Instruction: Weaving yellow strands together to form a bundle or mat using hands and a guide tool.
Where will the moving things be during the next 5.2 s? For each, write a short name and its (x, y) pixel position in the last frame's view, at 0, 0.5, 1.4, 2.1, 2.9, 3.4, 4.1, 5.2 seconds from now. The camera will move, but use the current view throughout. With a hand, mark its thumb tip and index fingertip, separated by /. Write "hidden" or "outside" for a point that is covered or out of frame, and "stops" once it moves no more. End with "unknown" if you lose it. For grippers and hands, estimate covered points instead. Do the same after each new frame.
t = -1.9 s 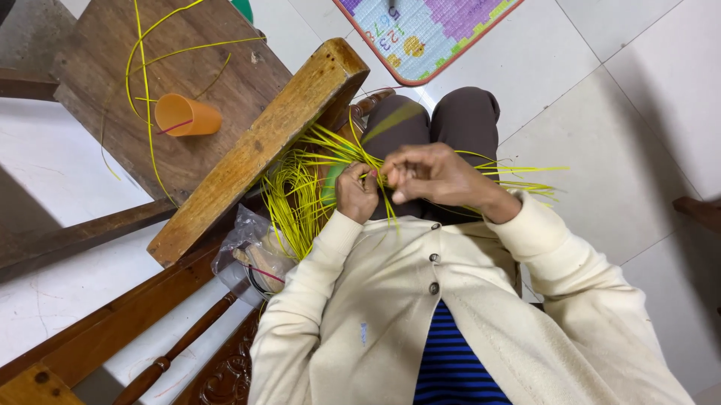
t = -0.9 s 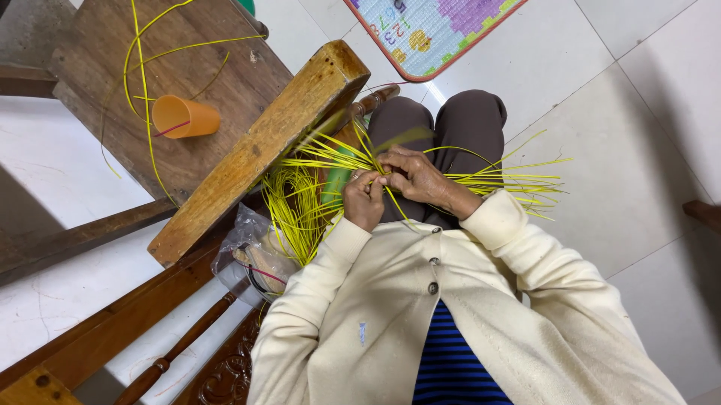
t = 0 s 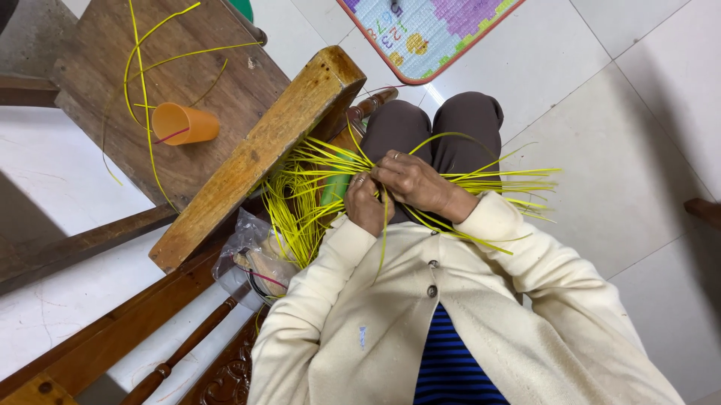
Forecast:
left hand: (383, 189)/(381, 184) (383, 182)/(386, 185) (380, 182)/(386, 178) (383, 190)/(381, 189) (383, 184)/(384, 180) (379, 183)/(384, 180) (379, 174)/(386, 180) (383, 172)/(386, 180)
right hand: (375, 179)/(371, 178) (400, 190)/(405, 193) (388, 188)/(388, 190) (382, 172)/(382, 175) (387, 170)/(386, 172) (379, 183)/(380, 183) (412, 222)/(407, 226) (397, 205)/(400, 202)

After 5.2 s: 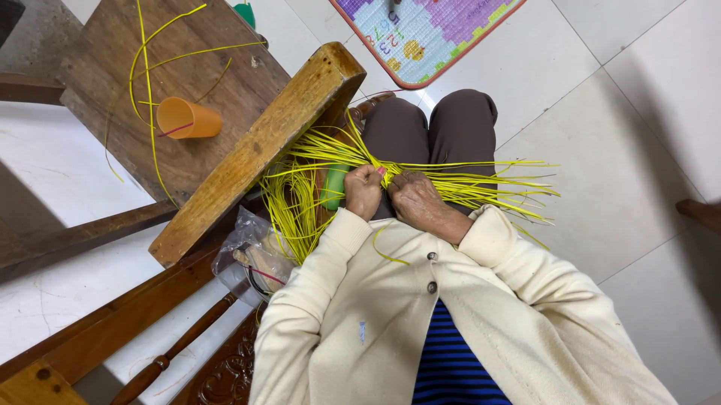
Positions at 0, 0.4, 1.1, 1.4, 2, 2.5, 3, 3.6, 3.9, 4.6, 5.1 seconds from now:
woven bundle of yellow strands: (390, 172) (386, 172) (388, 173) (393, 173) (386, 173) (376, 160) (365, 160) (378, 168) stops
left hand: (380, 169)/(383, 176) (377, 166)/(380, 175) (379, 167)/(381, 178) (384, 168)/(385, 178) (387, 172)/(383, 176) (365, 189)/(358, 188) (383, 220)/(375, 208) (301, 216)/(288, 205) (294, 224)/(285, 211) stops
right hand: (394, 200)/(397, 197) (407, 186)/(397, 170) (414, 194)/(403, 180) (514, 236)/(504, 219) (370, 206)/(369, 196) (258, 202)/(249, 192) (316, 207)/(331, 201) (306, 194)/(322, 197) (315, 182)/(309, 171) (286, 186)/(286, 187) (287, 192)/(291, 191)

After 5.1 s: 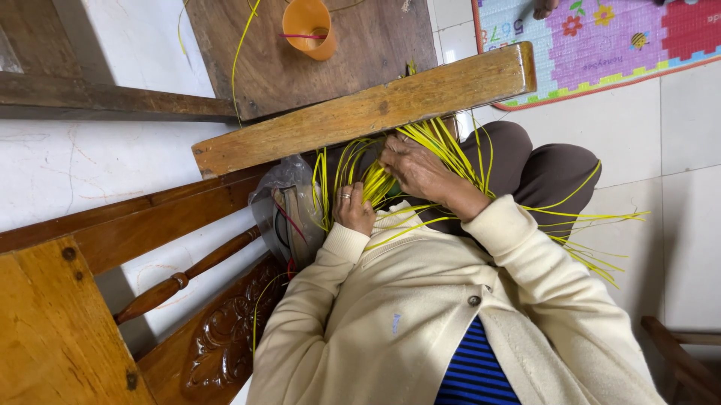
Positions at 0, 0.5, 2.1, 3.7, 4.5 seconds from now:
long yellow strand: hidden (677, 199) (635, 217) (601, 241) (605, 211)
left hand: (359, 196)/(361, 183) (354, 193)/(347, 182) (406, 163)/(410, 160) outside (609, 211)/(606, 206)
right hand: (384, 167)/(389, 168) outside outside outside (639, 208)/(623, 209)

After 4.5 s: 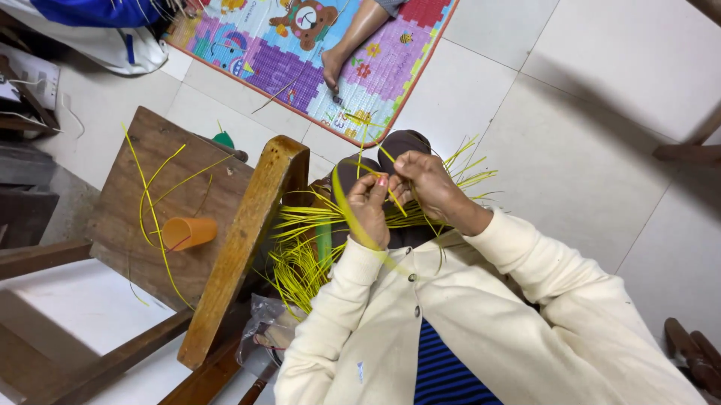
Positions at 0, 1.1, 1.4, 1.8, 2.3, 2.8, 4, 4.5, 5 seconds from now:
long yellow strand: (385, 180) (442, 197) (435, 191) (399, 216) (390, 229) (397, 227) (418, 183) (427, 181) (455, 186)
long yellow strand: hidden hidden hidden hidden hidden hidden (153, 289) (108, 296) (108, 296)
left hand: (387, 178)/(384, 177) (334, 300)/(335, 317) (274, 293)/(286, 294) (379, 239)/(388, 236) (385, 242)/(385, 240) (376, 219)/(386, 225) (180, 375)/(180, 365) outside outside
right hand: (396, 162)/(393, 169) (589, 64)/(593, 72) (611, 66)/(614, 70) (416, 179)/(410, 174) (396, 236)/(394, 236) (405, 230)/(399, 231) (419, 206)/(422, 209) (426, 198)/(431, 187) (450, 195)/(461, 185)

